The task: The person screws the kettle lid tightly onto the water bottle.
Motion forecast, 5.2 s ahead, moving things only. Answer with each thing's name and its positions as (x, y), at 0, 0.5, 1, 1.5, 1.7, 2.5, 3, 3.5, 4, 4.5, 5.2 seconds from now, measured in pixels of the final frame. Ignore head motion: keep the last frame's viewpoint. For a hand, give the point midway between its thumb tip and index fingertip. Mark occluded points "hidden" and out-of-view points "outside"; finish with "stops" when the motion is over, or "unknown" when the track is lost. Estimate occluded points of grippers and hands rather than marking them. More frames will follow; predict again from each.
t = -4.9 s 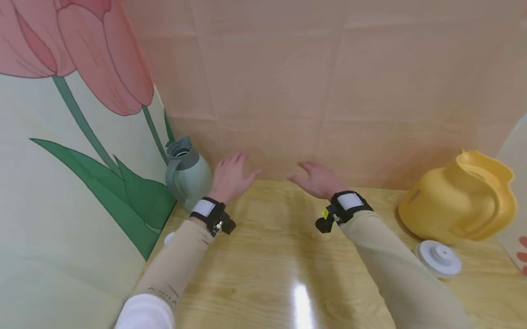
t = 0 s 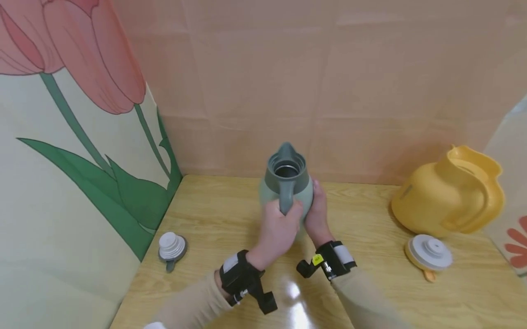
gray-green thermos jug: (286, 188) (290, 206) (291, 211) (291, 212) stops
gray and white stopper lid: (172, 248) (172, 248) (172, 248) (172, 248) (172, 248) (172, 248) (172, 244) (173, 245) (178, 243) (192, 237) (212, 230)
left hand: (310, 214) (319, 230) (319, 236) (322, 236) (326, 239) (271, 230) (192, 232) (188, 243) (192, 245) (206, 239) (216, 233)
right hand: (321, 179) (325, 194) (327, 200) (328, 201) (330, 200) (318, 216) (303, 227) stops

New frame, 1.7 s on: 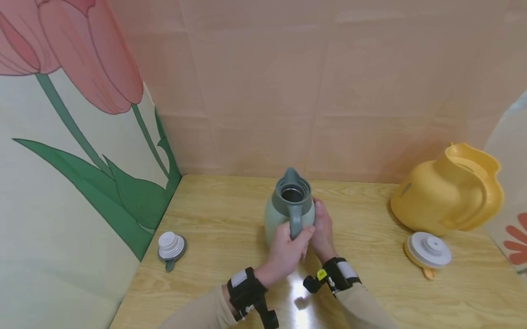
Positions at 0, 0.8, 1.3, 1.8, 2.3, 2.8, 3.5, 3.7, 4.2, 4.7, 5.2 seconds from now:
gray and white stopper lid: (171, 247) (171, 247) (170, 244) (172, 245) (178, 243) (191, 236) (211, 229) (222, 227) (226, 226) (220, 223) (213, 203)
left hand: (324, 237) (269, 229) (191, 232) (187, 242) (191, 244) (205, 238) (215, 233) (216, 232) (245, 223) (236, 224) (224, 196)
right hand: (328, 199) (316, 215) (302, 226) stops

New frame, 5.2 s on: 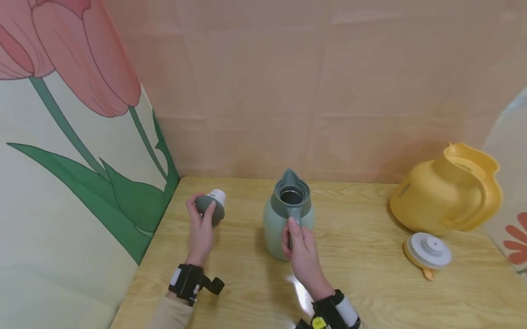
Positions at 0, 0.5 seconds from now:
gray and white stopper lid: (212, 206) (229, 178)
left hand: (222, 198) (241, 170)

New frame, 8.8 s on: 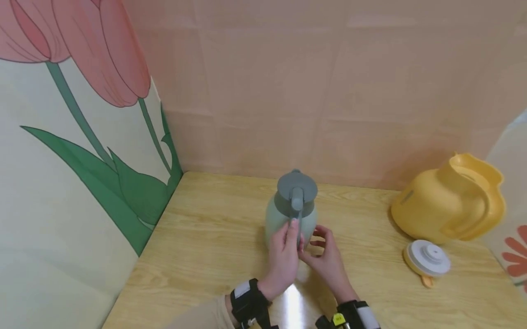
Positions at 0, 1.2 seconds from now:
gray-green thermos jug: (291, 215) (243, 196)
gray and white stopper lid: (296, 188) (239, 164)
left hand: (312, 231) (248, 196)
right hand: (319, 237) (263, 235)

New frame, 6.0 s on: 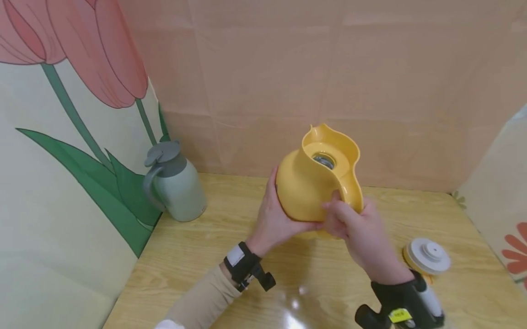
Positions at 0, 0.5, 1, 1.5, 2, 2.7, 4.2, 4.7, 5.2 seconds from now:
yellow thermos jug: hidden (301, 201) (299, 210) stops
yellow and white lid: (427, 257) (427, 257) (427, 257) (427, 257) (427, 257) (427, 257) (427, 257) (420, 254) (414, 252)

